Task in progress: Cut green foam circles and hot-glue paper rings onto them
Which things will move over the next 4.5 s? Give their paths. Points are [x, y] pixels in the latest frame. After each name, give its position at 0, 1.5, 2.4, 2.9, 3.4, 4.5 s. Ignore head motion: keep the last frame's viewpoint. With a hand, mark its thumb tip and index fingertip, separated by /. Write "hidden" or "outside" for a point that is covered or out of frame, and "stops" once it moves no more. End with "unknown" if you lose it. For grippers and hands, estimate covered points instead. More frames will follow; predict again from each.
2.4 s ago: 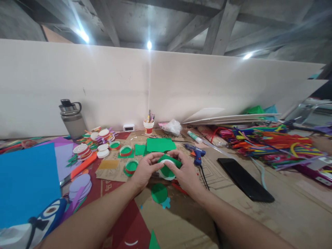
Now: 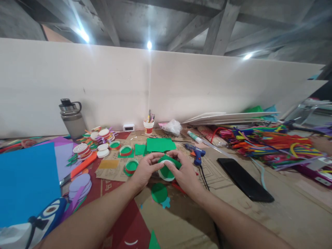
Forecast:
green foam piece with white paper ring: [168, 169] [170, 168] [170, 165] [155, 147] stops
blue hot glue gun: [196, 151] [196, 151] [196, 151] [193, 149] [195, 151] [194, 141]
left hand: [165, 163]/[164, 155] [167, 164]/[168, 159] [165, 161]/[165, 157] [148, 145]/[149, 145] stops
right hand: [167, 161]/[167, 155] [168, 160]/[169, 152] [178, 149]/[176, 145] [189, 151]/[192, 150] [193, 155]/[191, 150] [191, 148]/[194, 146]

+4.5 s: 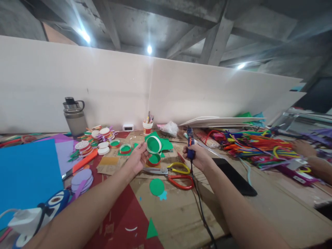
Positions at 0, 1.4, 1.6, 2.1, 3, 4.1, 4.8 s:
green foam piece with white paper ring: [153, 144] [155, 145] [155, 145] [157, 144] [161, 147] [162, 148] [159, 146]
blue hot glue gun: [190, 140] [183, 146] [181, 148] [179, 149] [177, 150] [177, 150] [174, 153]
left hand: [147, 143]/[147, 143] [148, 142]/[148, 144] [148, 143]/[148, 144] [151, 145]/[150, 147] [157, 149]/[154, 147] [157, 149]/[154, 147] [154, 147]/[153, 147]
right hand: [187, 147]/[190, 145] [179, 155]/[178, 148] [177, 156]/[176, 148] [176, 157]/[175, 148] [173, 157]/[174, 148] [175, 157]/[174, 147] [173, 160]/[171, 150]

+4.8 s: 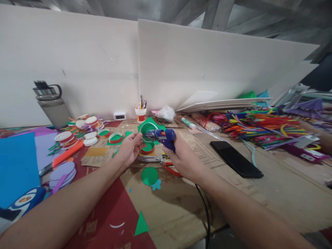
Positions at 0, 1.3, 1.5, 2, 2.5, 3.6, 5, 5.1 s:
blue hot glue gun: [164, 136] [164, 136] [167, 134] [167, 134] [164, 137] [165, 134] [184, 123] [193, 123]
right hand: [164, 146]/[162, 135] [164, 145]/[164, 135] [165, 143]/[165, 132] [165, 143]/[165, 132] [164, 145]/[163, 135] [164, 142]/[164, 133] [180, 130]/[183, 128] [187, 126]/[191, 125]

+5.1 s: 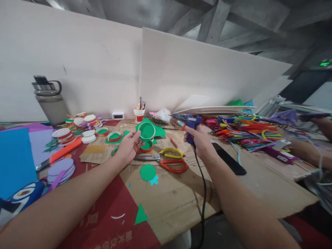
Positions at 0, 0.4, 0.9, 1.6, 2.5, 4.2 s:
green foam piece with white paper ring: [147, 130] [148, 131] [150, 133] [155, 140] [140, 134] [149, 141]
blue hot glue gun: [190, 124] [188, 134] [186, 137] [182, 141] stops
left hand: [141, 131]/[140, 132] [142, 132]/[141, 132] [147, 136]/[145, 133] [152, 141]/[149, 131] [135, 125]/[135, 125] [144, 133]/[147, 134]
right hand: [184, 127]/[187, 126] [182, 135]/[186, 135] unknown

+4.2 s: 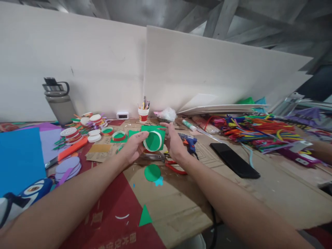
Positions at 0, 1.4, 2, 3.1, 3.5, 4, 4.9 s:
green foam piece with white paper ring: [154, 140] [157, 146] stops
left hand: [149, 132]/[152, 133] [154, 138]/[155, 138] [154, 139]/[156, 140] [154, 140]/[157, 141] stops
right hand: [172, 121]/[159, 124] [166, 123]/[152, 126] [167, 123]/[151, 126] [165, 122]/[151, 125] stops

